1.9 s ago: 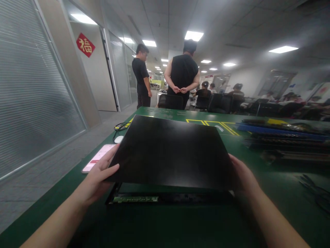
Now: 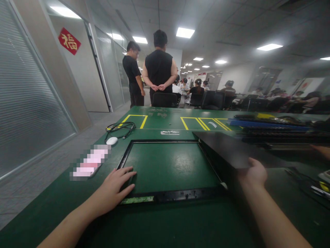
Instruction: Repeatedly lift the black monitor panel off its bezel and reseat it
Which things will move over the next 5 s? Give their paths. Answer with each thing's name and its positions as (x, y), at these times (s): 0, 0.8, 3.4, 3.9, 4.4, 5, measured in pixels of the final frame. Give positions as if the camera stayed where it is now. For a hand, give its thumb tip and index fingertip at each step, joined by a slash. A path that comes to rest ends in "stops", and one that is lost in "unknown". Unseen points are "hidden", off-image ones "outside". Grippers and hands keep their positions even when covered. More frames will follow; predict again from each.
black monitor panel: (235, 148) (228, 147) (217, 143) (187, 157) (164, 162) (154, 163)
left hand: (132, 184)/(138, 173) (132, 184)/(137, 173) (132, 176)/(136, 167) (110, 157)/(132, 155) (102, 163)/(113, 152) (90, 161)/(104, 147)
right hand: (247, 158)/(250, 157) (241, 159)/(245, 158) (238, 155)/(239, 152) (242, 155)/(240, 153) unknown

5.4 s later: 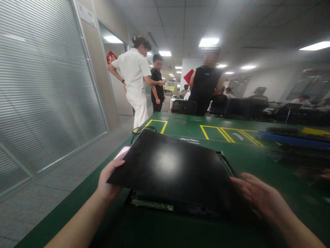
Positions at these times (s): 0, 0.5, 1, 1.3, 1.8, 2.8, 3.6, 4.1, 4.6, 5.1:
black monitor panel: (175, 170) (178, 171) (182, 172) (181, 173) (181, 171) (182, 169) (186, 172) stops
left hand: (126, 158)/(136, 148) (132, 160)/(141, 148) (140, 167)/(145, 154) (140, 167)/(144, 157) (142, 166)/(145, 158) (146, 167)/(144, 154) (150, 171)/(146, 159) (150, 173)/(149, 158) (151, 174)/(150, 161) (152, 174)/(150, 161)
right hand: (244, 181)/(244, 176) (243, 180)/(241, 175) (244, 178)/(243, 176) (242, 178)/(242, 177) (242, 178)/(242, 177) (243, 178)/(243, 176) (243, 178)/(243, 178) (242, 178)/(243, 178) (239, 181)/(238, 181) (240, 181)/(237, 180)

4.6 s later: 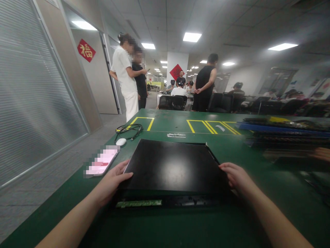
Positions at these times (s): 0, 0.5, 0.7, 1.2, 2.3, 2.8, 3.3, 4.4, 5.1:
left hand: (136, 173)/(135, 160) (137, 173)/(135, 161) (136, 174)/(135, 161) (133, 171)/(133, 160) (134, 167)/(133, 159) (134, 173)/(133, 166) (134, 176)/(133, 169) (130, 193)/(139, 175) (129, 197)/(142, 179)
right hand: (221, 168)/(220, 168) (221, 167)/(219, 167) (221, 167)/(218, 166) (224, 168)/(221, 163) (223, 174)/(218, 169) stops

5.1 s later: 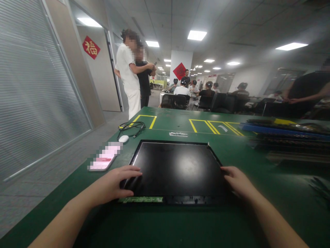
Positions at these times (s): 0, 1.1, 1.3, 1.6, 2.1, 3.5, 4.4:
left hand: (131, 192)/(143, 175) (136, 183)/(142, 173) (134, 176)/(135, 168) (135, 176)/(135, 166) (129, 174)/(136, 167) (128, 174)/(135, 170) (129, 172)/(134, 170)
right hand: (225, 175)/(220, 168) (224, 175)/(219, 169) (224, 175)/(219, 169) (221, 177)/(218, 168) (224, 193)/(217, 166) (222, 174)/(219, 169) (222, 174)/(220, 169)

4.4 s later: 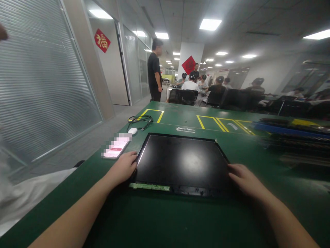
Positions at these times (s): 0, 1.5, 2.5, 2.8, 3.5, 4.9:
black monitor panel: (182, 160) (182, 155) (182, 155) (182, 155) (184, 149) (248, 148)
left hand: (138, 162)/(142, 160) (143, 157)/(139, 148) (142, 151)/(145, 149) (144, 155)/(145, 149) (144, 154)/(148, 142) (155, 199)/(165, 171)
right hand: (229, 172)/(227, 166) (231, 171)/(226, 167) (230, 171)/(227, 167) (231, 171)/(227, 167) (231, 165)/(231, 163) (296, 170)/(299, 166)

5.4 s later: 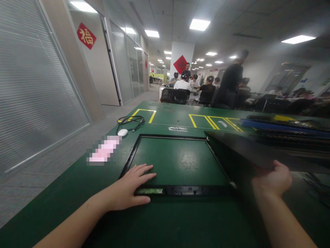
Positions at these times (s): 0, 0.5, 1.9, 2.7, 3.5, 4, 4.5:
black monitor panel: (240, 147) (245, 148) (240, 148) (238, 147) hidden hidden (182, 154)
left hand: (147, 201)/(157, 175) (147, 200)/(157, 175) (148, 199)/(157, 175) (147, 200)/(157, 175) (148, 179)/(153, 165) (123, 146)/(140, 148) (124, 152)/(125, 150)

